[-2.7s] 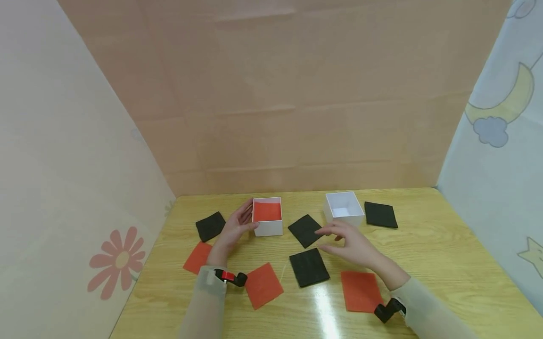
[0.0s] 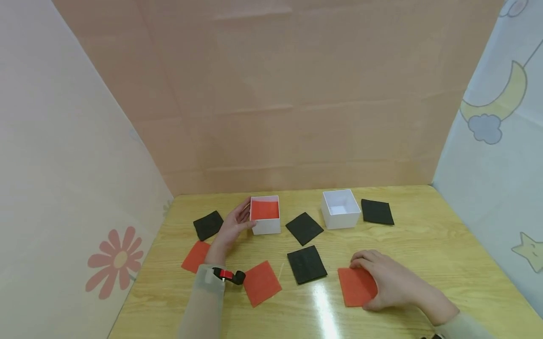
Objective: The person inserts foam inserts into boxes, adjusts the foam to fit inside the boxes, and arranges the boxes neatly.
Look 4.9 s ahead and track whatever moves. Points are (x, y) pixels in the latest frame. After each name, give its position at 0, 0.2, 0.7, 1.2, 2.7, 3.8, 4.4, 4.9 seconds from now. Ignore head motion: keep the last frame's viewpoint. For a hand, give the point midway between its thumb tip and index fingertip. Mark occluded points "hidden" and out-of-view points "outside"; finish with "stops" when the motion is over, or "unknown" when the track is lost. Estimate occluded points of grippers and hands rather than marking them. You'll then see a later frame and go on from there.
red foam square: (358, 287) (357, 287) (357, 283) (356, 277) (332, 255) (292, 226) (268, 210) (263, 207)
right hand: (361, 292) (361, 291) (358, 285) (359, 279) (336, 258) (294, 227) (273, 212) (264, 208)

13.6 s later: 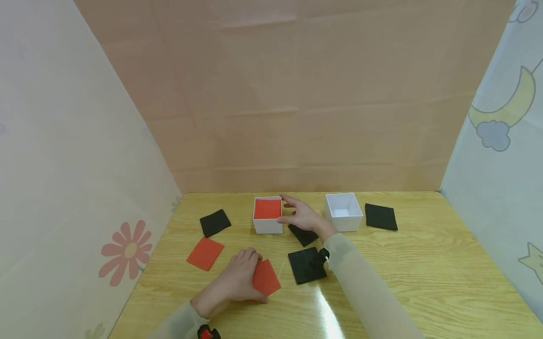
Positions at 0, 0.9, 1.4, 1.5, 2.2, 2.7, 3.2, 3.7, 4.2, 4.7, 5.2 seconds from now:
red foam square: (263, 280) (261, 279) (259, 277) (259, 276) (257, 271) (254, 259) (254, 222) (259, 207) (265, 205) stops
left hand: (270, 283) (265, 284) (262, 281) (262, 280) (257, 277) (255, 262) (256, 226) (260, 209) (266, 205) (270, 206) (270, 208)

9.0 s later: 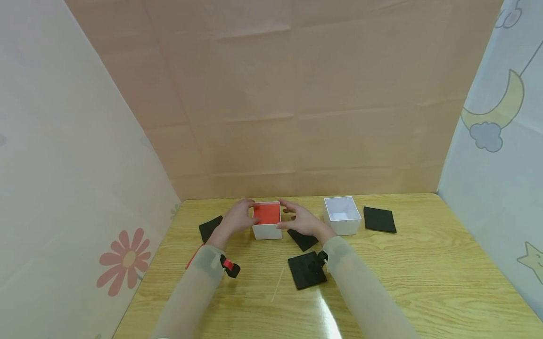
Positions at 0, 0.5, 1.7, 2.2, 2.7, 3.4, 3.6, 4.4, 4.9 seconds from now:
red foam square: (193, 259) (193, 259) (193, 259) (193, 259) (207, 262) (212, 265) (212, 265) (214, 265) (217, 262)
left hand: (263, 214) (263, 215) (217, 248) (209, 263) (210, 265) (217, 267) (216, 267) (220, 264) (222, 262)

